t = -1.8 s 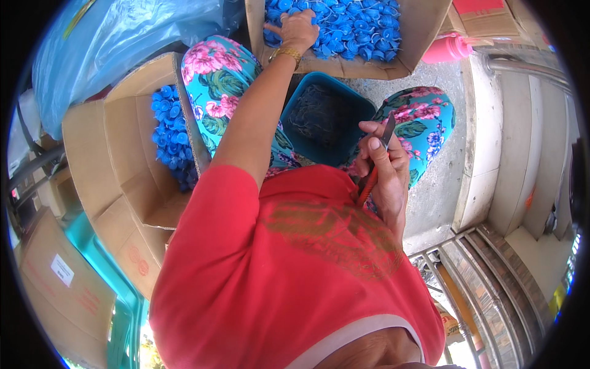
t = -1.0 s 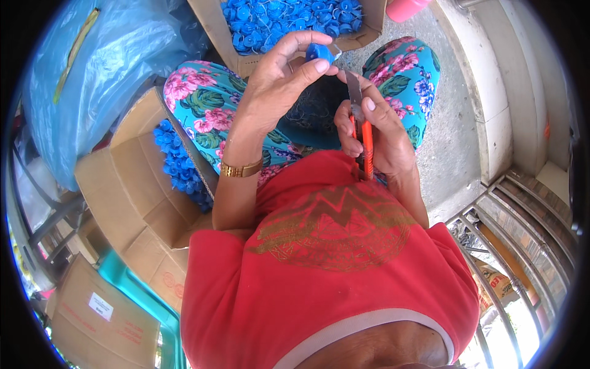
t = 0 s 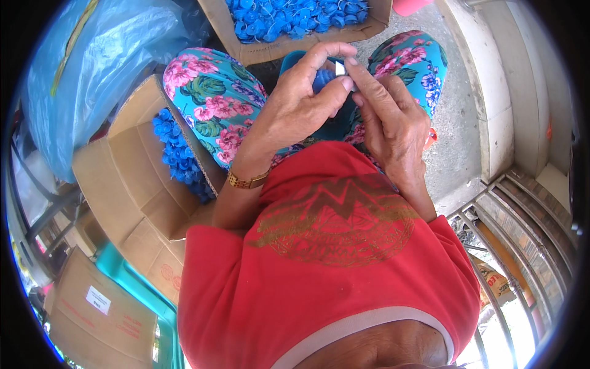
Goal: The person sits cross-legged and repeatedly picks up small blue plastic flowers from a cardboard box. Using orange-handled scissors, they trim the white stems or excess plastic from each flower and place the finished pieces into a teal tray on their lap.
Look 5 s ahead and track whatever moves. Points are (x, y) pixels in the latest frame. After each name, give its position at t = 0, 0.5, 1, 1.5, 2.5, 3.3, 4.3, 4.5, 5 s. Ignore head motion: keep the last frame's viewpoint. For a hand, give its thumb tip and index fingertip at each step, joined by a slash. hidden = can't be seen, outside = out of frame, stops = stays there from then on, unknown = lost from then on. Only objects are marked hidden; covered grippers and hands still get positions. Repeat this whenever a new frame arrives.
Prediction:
orange-handled cutter: (387, 108) (426, 97) (394, 121) (381, 87) (366, 115) (374, 121) (376, 104) (389, 110) (389, 112)
blue plastic flower piece: (324, 79) (320, 98) (333, 98) (396, 21) hidden hidden hidden hidden hidden
blue plastic flower piece: hidden hidden hidden hidden (313, 40) (330, 59) (328, 79) (328, 73) (339, 86)
left hand: (350, 80)/(356, 54) (308, 77)/(339, 69) (339, 112)/(328, 32) (325, 65)/(316, 52) (307, 34)/(321, 27) (349, 81)/(342, 43) (317, 53)/(347, 59) (346, 67)/(360, 65) (351, 84)/(359, 87)
right hand: (361, 99)/(354, 63) (421, 81)/(426, 57) (359, 118)/(362, 83) (402, 32)/(372, 22) (371, 78)/(338, 78) (397, 85)/(355, 68) (355, 101)/(347, 69) (364, 100)/(350, 69) (372, 104)/(365, 73)

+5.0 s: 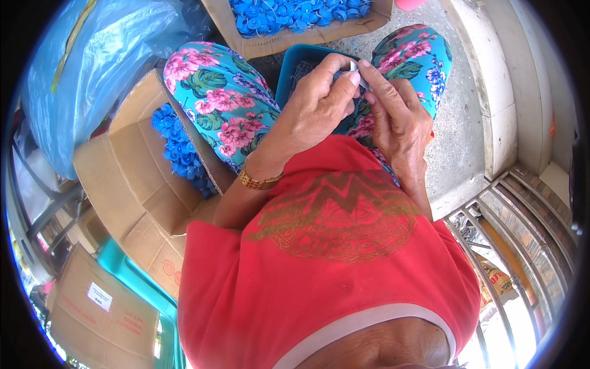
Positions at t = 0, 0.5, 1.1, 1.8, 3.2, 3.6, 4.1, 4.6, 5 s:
orange-handled cutter: (392, 103) (389, 101) (371, 106) (369, 103) (400, 81) (254, 69) (393, 97) (406, 105) (379, 106)
blue plastic flower piece: (341, 77) (321, 88) (337, 63) (336, 62) (362, 73) (171, 99) hidden hidden hidden
left hand: (353, 75)/(361, 78) (311, 73)/(339, 66) (333, 69)/(338, 42) (338, 75)/(332, 40) (357, 91)/(353, 69) (350, 82)/(339, 68) (343, 19)/(333, 10) (344, 21)/(341, 9) (337, 31)/(341, 19)
right hand: (374, 96)/(367, 64) (379, 93)/(376, 67) (355, 102)/(359, 58) (358, 97)/(357, 59) (371, 68)/(375, 73) (222, 89)/(206, 54) (367, 76)/(361, 64) (388, 84)/(380, 73) (391, 70)/(361, 57)

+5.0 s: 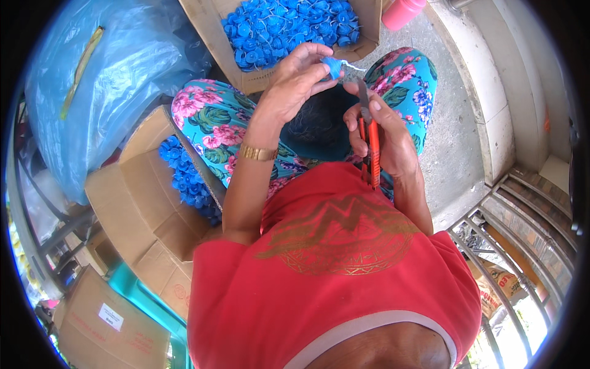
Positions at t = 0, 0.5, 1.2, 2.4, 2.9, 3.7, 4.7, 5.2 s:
orange-handled cutter: (370, 134) (364, 138) (374, 131) (368, 139) (370, 139) (362, 154) (360, 147) (356, 140)
blue plastic flower piece: (332, 67) (325, 91) (320, 98) (332, 115) (343, 112) (332, 112) (337, 115) (331, 102)
left hand: (328, 65)/(331, 51) (322, 98)/(325, 70) (329, 97)/(338, 80) (323, 119)/(338, 98) (338, 115)/(339, 92) (327, 110)/(336, 98) (335, 116)/(343, 103) (311, 97)/(324, 89)
right hand: (378, 99)/(351, 87) (373, 103)/(344, 89) (354, 122)/(341, 89) (363, 128)/(356, 105) (386, 112)/(344, 103) (354, 131)/(344, 106) (357, 116)/(347, 107) (344, 131)/(345, 96)

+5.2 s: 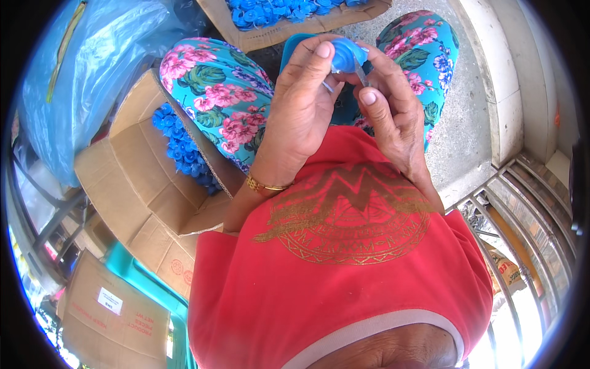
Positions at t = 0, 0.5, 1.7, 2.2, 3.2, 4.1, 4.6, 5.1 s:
orange-handled cutter: (372, 100) (374, 103) (380, 108) (372, 103) (391, 114) (384, 101) (387, 112) (392, 105)
blue plastic flower piece: (345, 55) (343, 61) (354, 75) (344, 61) (361, 90) (352, 69) (355, 83) (361, 85)
left hand: (321, 47)/(336, 41) (348, 74)/(342, 44) (352, 81)/(352, 62) (320, 54)/(343, 39) (352, 93)/(366, 62) (343, 68)/(353, 43) (353, 88)/(360, 52) (354, 87)/(363, 58)
right hand: (359, 89)/(360, 50) (362, 93)/(357, 60) (374, 77)/(360, 60) (360, 96)/(363, 52) (382, 101)/(375, 70) (368, 95)/(375, 57) (378, 103)/(373, 73) (390, 96)/(376, 66)

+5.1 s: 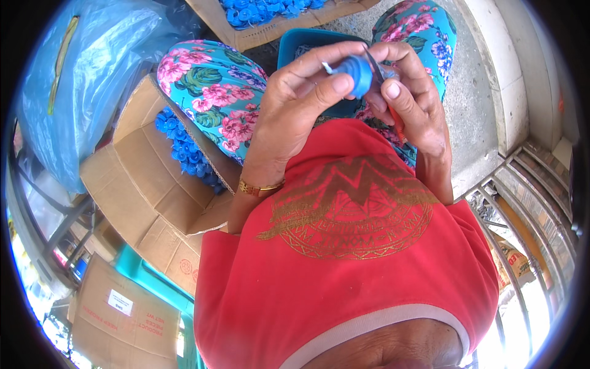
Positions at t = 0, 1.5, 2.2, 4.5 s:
blue plastic flower piece: (354, 76) (346, 68) (336, 59) hidden
left hand: (346, 78)/(355, 49) (333, 60)/(359, 47) (321, 51)/(339, 43) (299, 7)/(296, 3)
right hand: (385, 85)/(369, 56) (369, 93)/(359, 51) (387, 66)/(363, 44) (393, 65)/(371, 61)

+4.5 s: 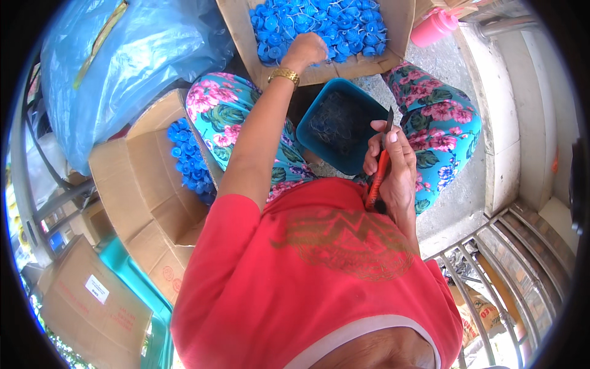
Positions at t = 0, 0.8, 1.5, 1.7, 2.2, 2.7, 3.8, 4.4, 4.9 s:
orange-handled cutter: (381, 162) (377, 144) (372, 142) (371, 133) (372, 140) (373, 151) (378, 161) (365, 172) (375, 207)
blue plastic flower piece: hidden hidden hidden hidden hidden hidden (355, 103) (331, 129) (335, 167)
left hand: (322, 53)/(321, 48) (372, 14)/outside (318, 3)/outside (326, 0)/outside (334, 45)/(327, 31) (318, 36)/(319, 25) (365, 120)/(359, 90) (342, 145)/(344, 108) (345, 180)/(362, 146)
right hand: (393, 132)/(376, 126) (378, 124)/(365, 120) (371, 121)/(357, 118) (370, 119)/(356, 117) (371, 119)/(358, 114) (374, 125)/(361, 119) (389, 133)/(363, 113) (371, 145)/(349, 121) (386, 186)/(358, 152)

